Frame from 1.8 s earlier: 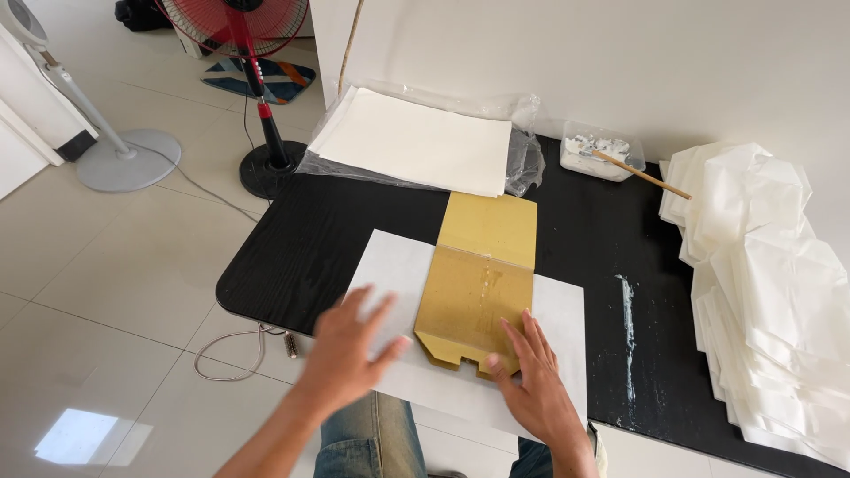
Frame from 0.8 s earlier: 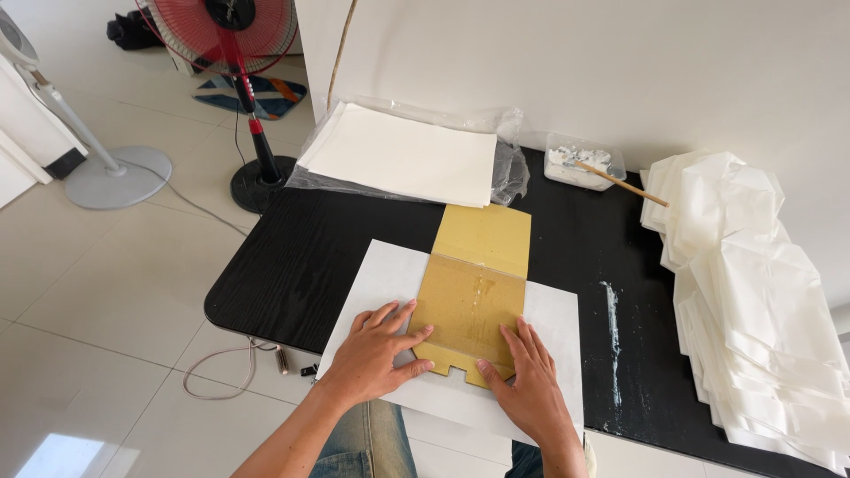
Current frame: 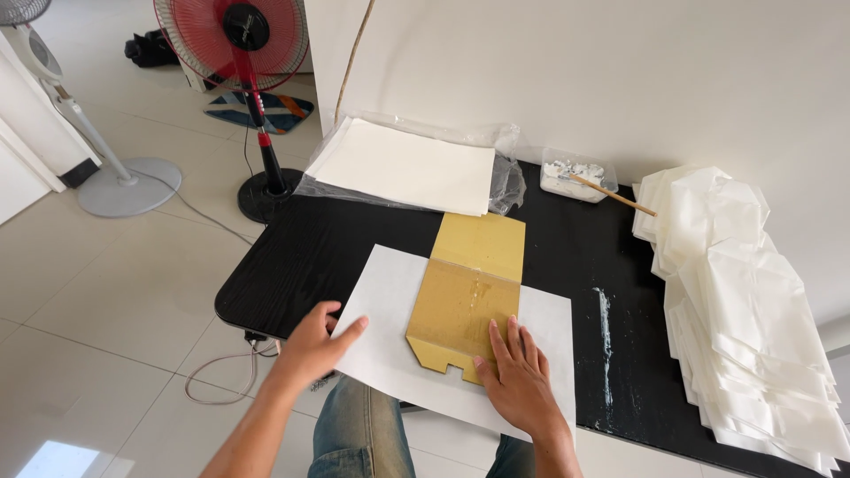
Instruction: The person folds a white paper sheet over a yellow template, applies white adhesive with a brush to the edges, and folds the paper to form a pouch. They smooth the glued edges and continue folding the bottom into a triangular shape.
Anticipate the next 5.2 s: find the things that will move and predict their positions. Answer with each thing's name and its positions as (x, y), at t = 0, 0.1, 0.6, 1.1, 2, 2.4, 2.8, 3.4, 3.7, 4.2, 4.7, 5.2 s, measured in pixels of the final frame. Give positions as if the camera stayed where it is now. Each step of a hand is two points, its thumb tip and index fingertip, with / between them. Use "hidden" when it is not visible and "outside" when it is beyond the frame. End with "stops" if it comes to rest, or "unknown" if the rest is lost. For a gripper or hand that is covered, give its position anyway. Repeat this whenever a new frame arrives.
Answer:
white paper sheet: (398, 343) (398, 344) (421, 338) (453, 350) (456, 345) (456, 347) (457, 347) (464, 335) (466, 328) (468, 317) (464, 329) (466, 331)
yellow cardboard template: (470, 292) (470, 292) (470, 292) (470, 292) (470, 292) (470, 292) (494, 281) (497, 269) stops
left hand: (365, 318)/(336, 306) (366, 297)/(352, 307) (454, 281)/(429, 289) (445, 323)/(442, 284) (429, 304)/(426, 267) (446, 311)/(438, 268) (450, 317)/(443, 284) (476, 324)/(452, 265) (476, 310)/(456, 260) (454, 395)/(456, 333) (469, 299)/(468, 271) (490, 311)/(479, 267)
right hand: (479, 357)/(493, 322) (478, 357)/(493, 322) (478, 356)/(493, 321) (479, 356)/(491, 322) (478, 357)/(492, 321) (478, 358)/(491, 321) (478, 359)/(490, 323) (487, 303)/(500, 300) (475, 279)/(493, 287) (477, 280)/(492, 285) (474, 279)/(491, 287) (523, 269)/(537, 261)

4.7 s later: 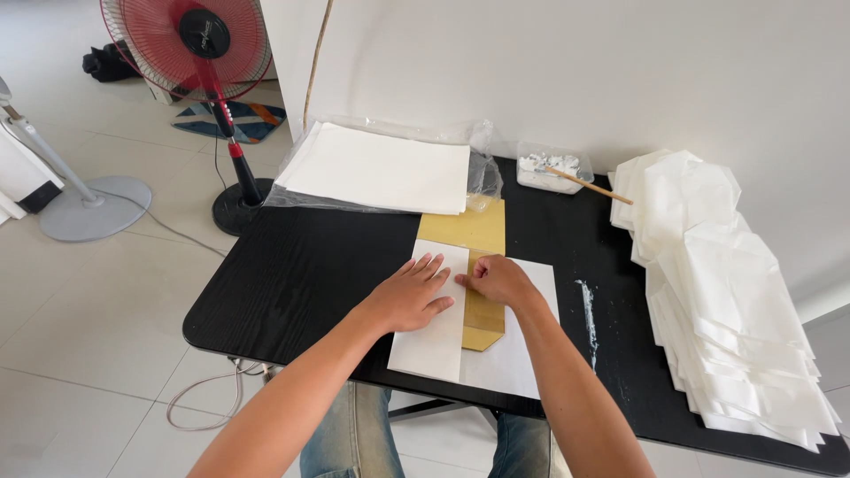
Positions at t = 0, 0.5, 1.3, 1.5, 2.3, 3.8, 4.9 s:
left hand: (452, 302)/(449, 273) (473, 312)/(460, 268) (474, 311)/(459, 266) (475, 308)/(458, 266) (474, 300)/(465, 260) (463, 314)/(458, 259) (466, 306)/(455, 261)
right hand: (456, 280)/(474, 287) (505, 266)/(519, 257) (534, 269)/(548, 281) (528, 277)/(537, 290) (478, 281)/(474, 295) (495, 415)/(488, 370) (550, 396)/(552, 387)

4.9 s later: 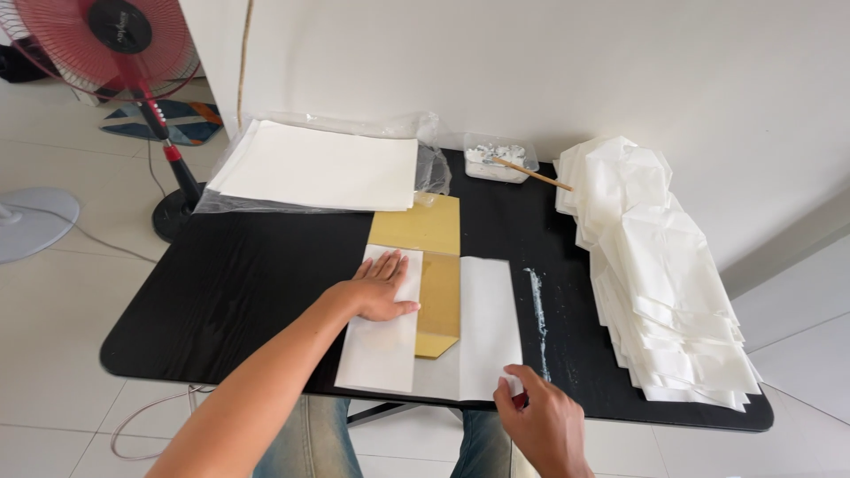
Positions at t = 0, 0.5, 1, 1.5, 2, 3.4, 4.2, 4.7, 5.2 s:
white paper sheet: (406, 332) (400, 341) (413, 343) (428, 351) (428, 341) (427, 325) stops
yellow cardboard template: (430, 270) (430, 270) (441, 276) (450, 279) (431, 246) stops
left hand: (417, 303)/(405, 258) (421, 303)/(420, 259) (431, 307)/(433, 273) (437, 313)/(440, 276) (438, 310)/(440, 271) (506, 284)/(503, 256) (495, 285)/(504, 274) stops
right hand: (504, 386)/(506, 376) (619, 345)/(610, 355) (594, 346)/(592, 370) (592, 342)/(590, 368) (584, 339)/(585, 368) (540, 194)/(560, 204) (552, 158)/(542, 161) stops

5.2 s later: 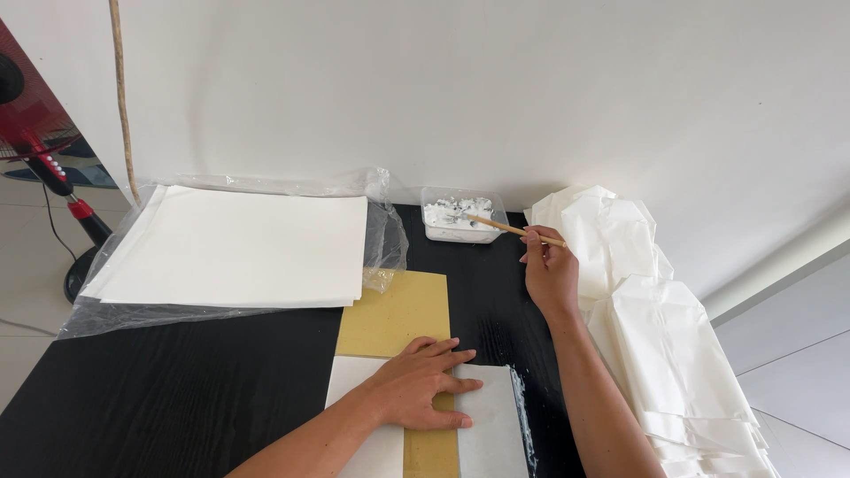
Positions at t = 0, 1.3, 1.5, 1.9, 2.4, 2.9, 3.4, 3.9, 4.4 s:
wooden-handled glue brush: (513, 230) (514, 233) (542, 225) (619, 258) outside outside outside outside (597, 475)
right hand: (534, 234)/(523, 233) (529, 235)/(523, 235) (574, 220)/(553, 236) (682, 263)/(654, 267) outside outside outside outside outside

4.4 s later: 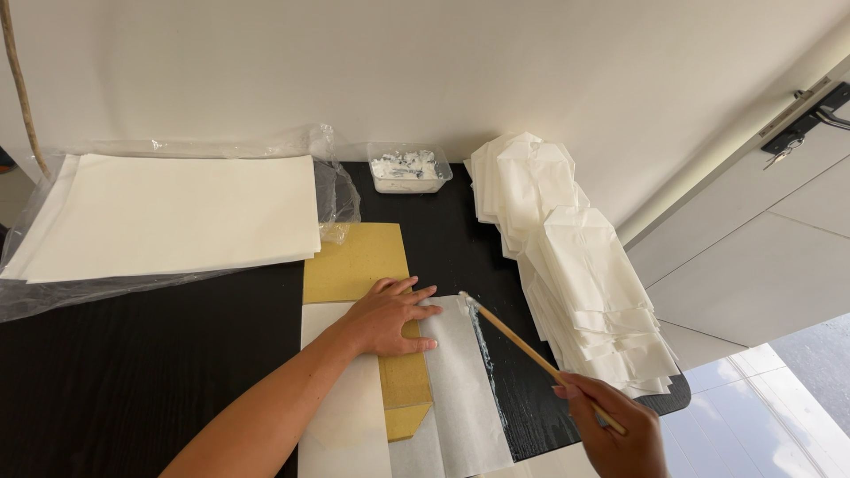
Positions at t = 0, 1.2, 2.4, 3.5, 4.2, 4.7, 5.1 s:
wooden-handled glue brush: (542, 362) (567, 407) (588, 414) (573, 409) (579, 452) (597, 450) outside
right hand: (572, 392)/(560, 379) (606, 432)/(586, 424) (629, 451)/(615, 428) (602, 448)/(592, 434) outside outside/(625, 466) outside

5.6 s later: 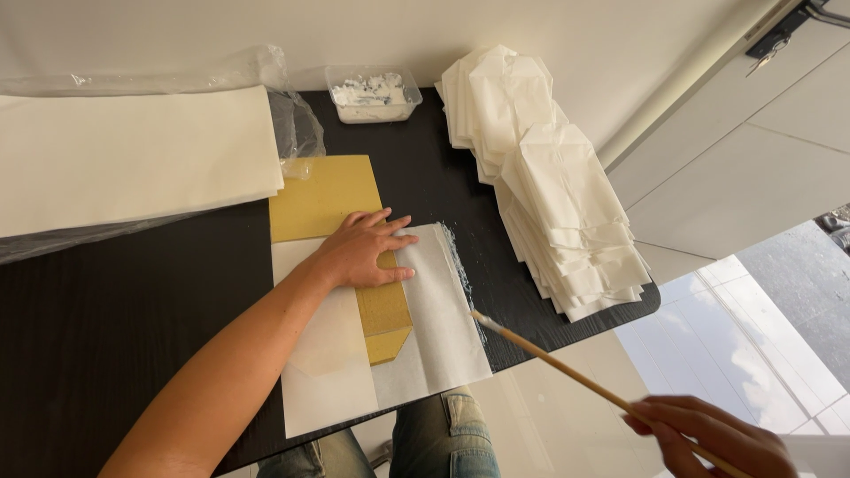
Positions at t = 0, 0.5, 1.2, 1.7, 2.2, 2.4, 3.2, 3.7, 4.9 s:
wooden-handled glue brush: (604, 393) (598, 429) (600, 351) (519, 282) (524, 301) (538, 324) (612, 427) (635, 398) (624, 435)
right hand: (654, 431)/(635, 413) (648, 459)/(634, 454) (618, 370)/(620, 358) (534, 292)/(530, 295) (542, 312)/(537, 319) (555, 335)/(548, 341) (629, 434)/(625, 448) (669, 427)/(663, 398) outside/(667, 465)

